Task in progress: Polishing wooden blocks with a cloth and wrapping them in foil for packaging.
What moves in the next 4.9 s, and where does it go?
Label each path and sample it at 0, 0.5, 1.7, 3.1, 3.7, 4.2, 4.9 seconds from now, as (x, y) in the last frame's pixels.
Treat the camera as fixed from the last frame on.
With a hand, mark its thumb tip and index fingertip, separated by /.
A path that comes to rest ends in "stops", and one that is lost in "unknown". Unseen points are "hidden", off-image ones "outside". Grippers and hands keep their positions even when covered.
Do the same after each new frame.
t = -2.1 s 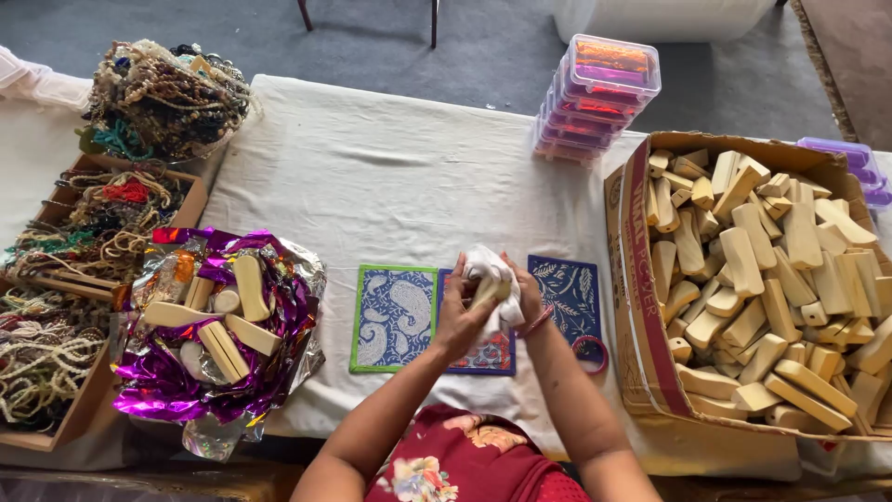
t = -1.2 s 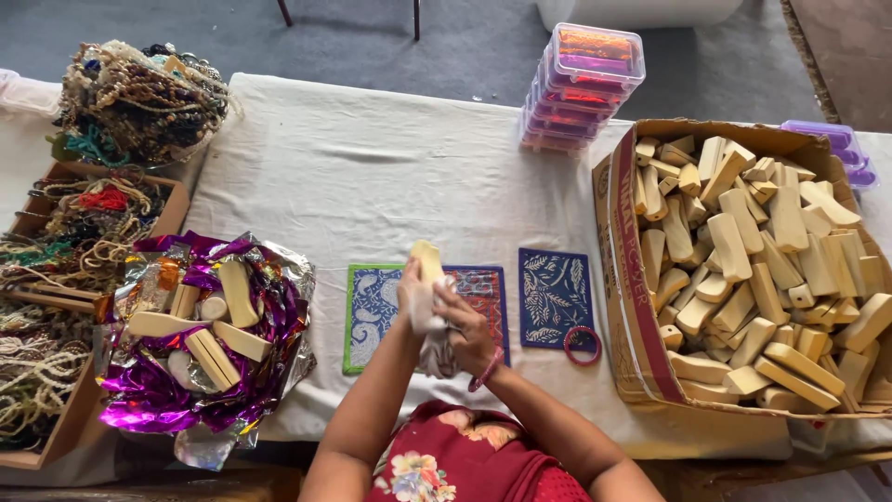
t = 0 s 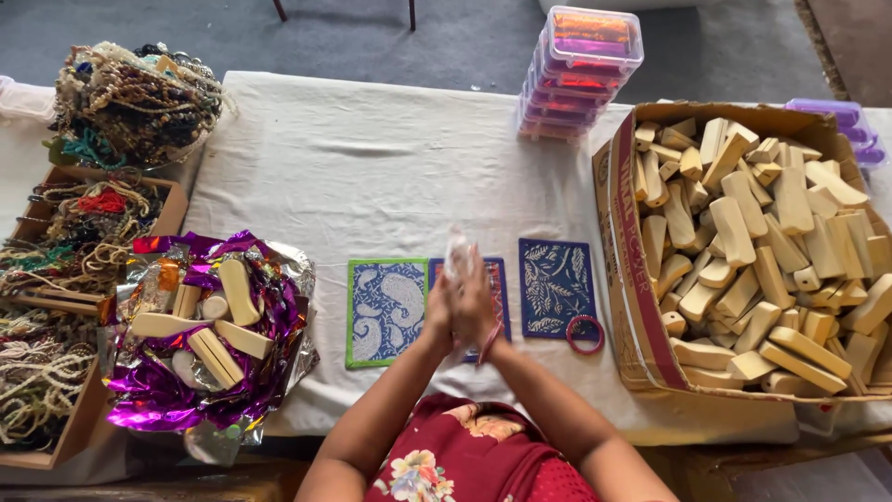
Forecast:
white cloth: (459, 262) (416, 297) (420, 328) (499, 247) (480, 266) (483, 258) (488, 258)
pale wooden block: (439, 269) (431, 271) (452, 271) (482, 285) (468, 294) (478, 284) (472, 289)
left hand: (441, 276)/(464, 267) (441, 271)/(440, 251) (455, 279)/(475, 276) (475, 295)/(473, 269) (463, 279)/(482, 276) (473, 284)/(484, 269) (480, 303)/(458, 258)
right hand: (450, 277)/(460, 251) (438, 321)/(430, 300) (433, 320)/(439, 285) (495, 255)/(496, 246) (479, 262)/(474, 241) (483, 245)/(477, 246) (489, 264)/(486, 241)

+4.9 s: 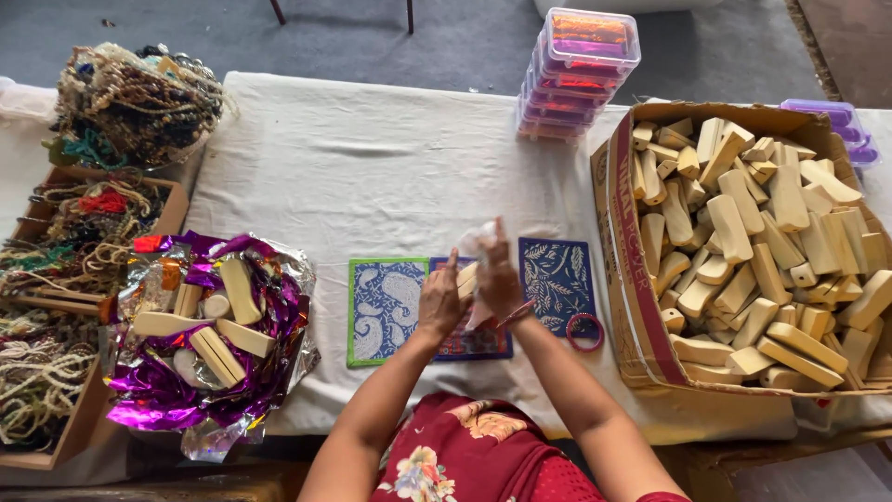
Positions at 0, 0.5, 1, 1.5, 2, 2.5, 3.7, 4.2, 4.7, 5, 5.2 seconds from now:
white cloth: (482, 244) (458, 293) (437, 292) (549, 283) stops
pale wooden block: (467, 280) (440, 278) (452, 263) (443, 284) (432, 310) stops
left hand: (474, 295)/(453, 250) (451, 270)/(427, 253) (431, 265)/(456, 258) (477, 299)/(491, 278) (351, 274)/(333, 260) (235, 325)/(220, 316) (257, 329)/(259, 314) (250, 332)/(257, 318) (243, 335)/(251, 320) stops
right hand: (483, 256)/(481, 233) (458, 288)/(457, 265) (437, 316)/(437, 286) (567, 255)/(586, 223) (481, 289)/(491, 257) (300, 313)/(307, 305) (314, 294)/(309, 290) (296, 311)/(299, 315) (297, 319)/(299, 319) (306, 321)/(309, 324) (325, 319)/(327, 325)

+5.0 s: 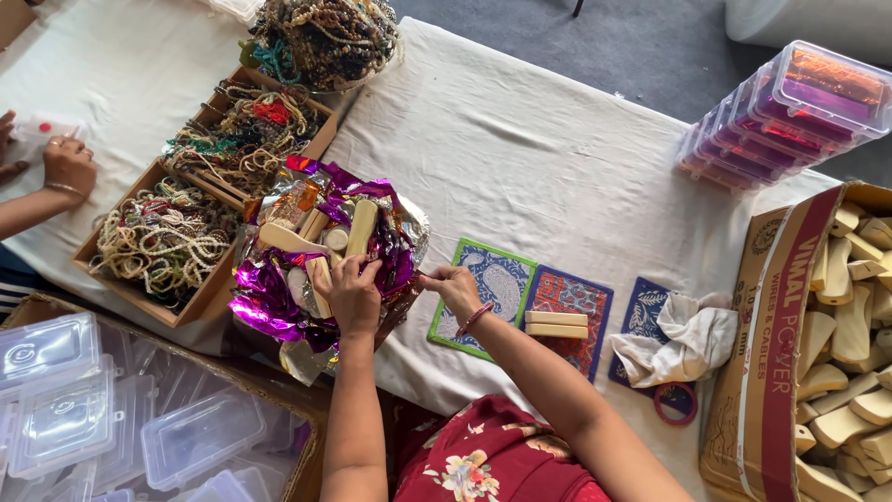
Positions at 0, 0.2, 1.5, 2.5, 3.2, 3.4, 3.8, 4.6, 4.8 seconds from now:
pale wooden block: (556, 325) (556, 325) (622, 314) (588, 320) (574, 326) (575, 323) (573, 323) (571, 314) (569, 314)
brown and silver foil sheet: (401, 298) (406, 304) (570, 292) (555, 280) (559, 278) (560, 278) (565, 305) (563, 301) (564, 285)
left hand: (366, 273)/(377, 262) (365, 275)/(378, 263) (559, 297)/(562, 279) (574, 335)/(574, 294) (549, 347)/(567, 298) (542, 335)/(557, 301) (547, 337)/(548, 303) (546, 321)/(537, 313) (546, 319)/(534, 314)
right hand: (419, 279)/(421, 283) (436, 284)/(437, 290) (596, 333)/(615, 307) (583, 338)/(582, 305) (575, 342)/(574, 300) (576, 347)/(581, 301) (571, 358)/(589, 307) (575, 326)/(586, 322) (576, 323)/(586, 319)

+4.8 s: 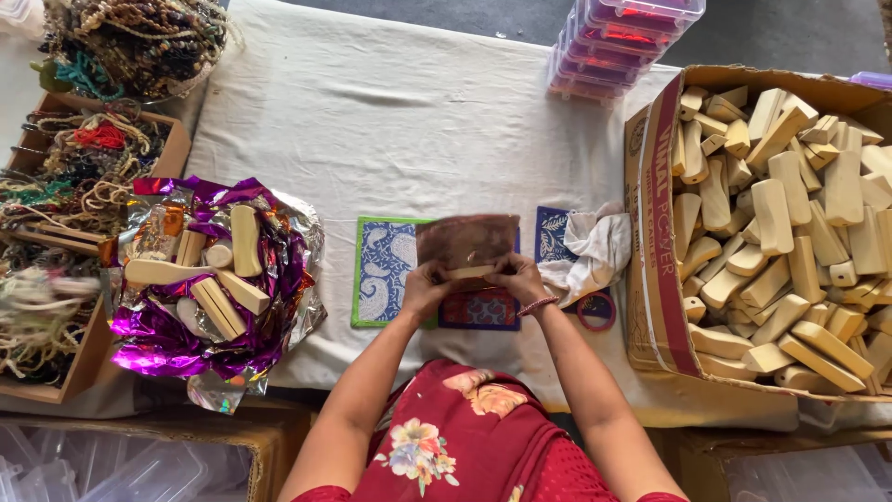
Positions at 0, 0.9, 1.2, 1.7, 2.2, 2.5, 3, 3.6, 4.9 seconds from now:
brown and silver foil sheet: (467, 245) (465, 256) (472, 251) (473, 249) (469, 235) (466, 237) (466, 231) (469, 234) (480, 258)
left hand: (457, 282)/(445, 280) (460, 271)/(454, 264) (449, 240)/(447, 239) (468, 276)/(471, 261) (469, 279)/(471, 260) (478, 286)/(470, 251) (481, 246)/(472, 218) (485, 251)/(470, 245) (464, 262)/(463, 260)
right hand: (487, 278)/(495, 272) (481, 280)/(465, 270) (480, 271)/(471, 261) (483, 260)/(468, 232) (479, 275)/(480, 262) (482, 271)/(474, 256) (477, 250)/(472, 239) (483, 233)/(481, 228) (503, 258)/(501, 246)

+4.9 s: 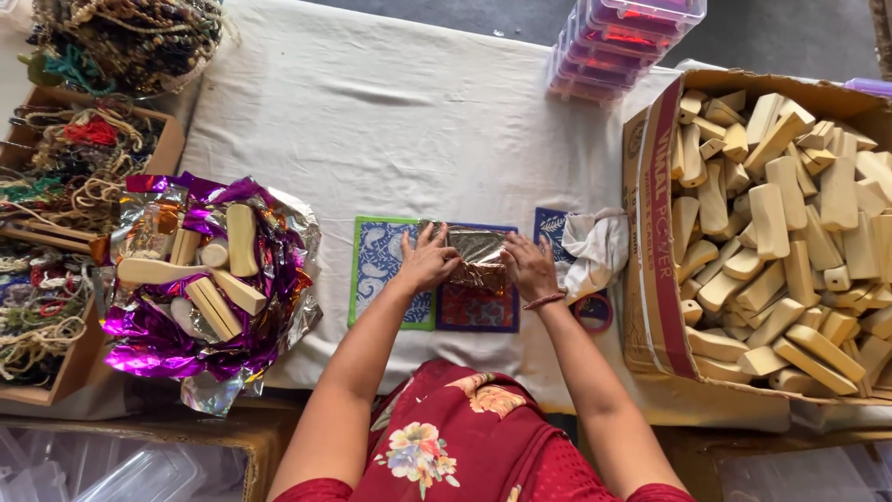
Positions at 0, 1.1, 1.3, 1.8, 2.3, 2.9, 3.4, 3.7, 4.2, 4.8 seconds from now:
left hand: (459, 260)/(458, 258) (464, 270)/(449, 237) (463, 255)/(451, 246) (457, 255)/(456, 245) (461, 254)/(456, 225) (461, 252)/(457, 244) (450, 250)/(462, 238) (443, 258)/(446, 239) (27, 425)/outside (74, 494)/outside
right hand: (498, 257)/(497, 245) (472, 265)/(465, 252) (475, 242)/(476, 235) (478, 250)/(483, 248) (479, 256)/(475, 246) (470, 269)/(466, 248) (474, 269)/(467, 242) (487, 267)/(474, 246) (485, 276)/(482, 250) (484, 275)/(482, 249)

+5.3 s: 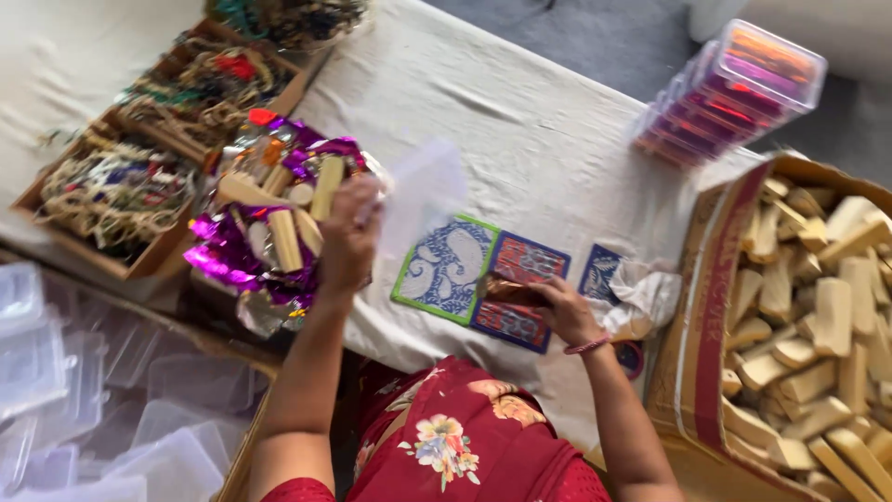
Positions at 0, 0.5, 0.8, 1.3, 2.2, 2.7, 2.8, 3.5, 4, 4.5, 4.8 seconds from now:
brown and silver foil sheet: (516, 293) (519, 296) (505, 306) (523, 274) (518, 214) (513, 249) (509, 250) (514, 251) (514, 250) (511, 239) (511, 234)
clear plastic box with hinged lid: (415, 192) (500, 241) (504, 242) (525, 244) (512, 240) (520, 247) (520, 248) (517, 234) stops
left hand: (380, 206)/(375, 185) (464, 291)/(474, 208) (469, 266)/(479, 224) (486, 288)/(494, 204) (487, 280)/(475, 196) (500, 256)/(493, 227) (494, 248)/(476, 232) (498, 265)/(512, 232) (503, 262)/(505, 241) (505, 246)/(501, 230) (505, 242)/(499, 225)
right hand: (540, 306)/(534, 281) (544, 315)/(537, 289) (531, 318)/(521, 293) (547, 294)/(541, 265) (536, 226)/(535, 204) (522, 258)/(514, 231) (526, 256)/(517, 230) (528, 264)/(518, 242) (529, 265)/(517, 241) (526, 247)/(514, 230) (524, 239)/(516, 228)

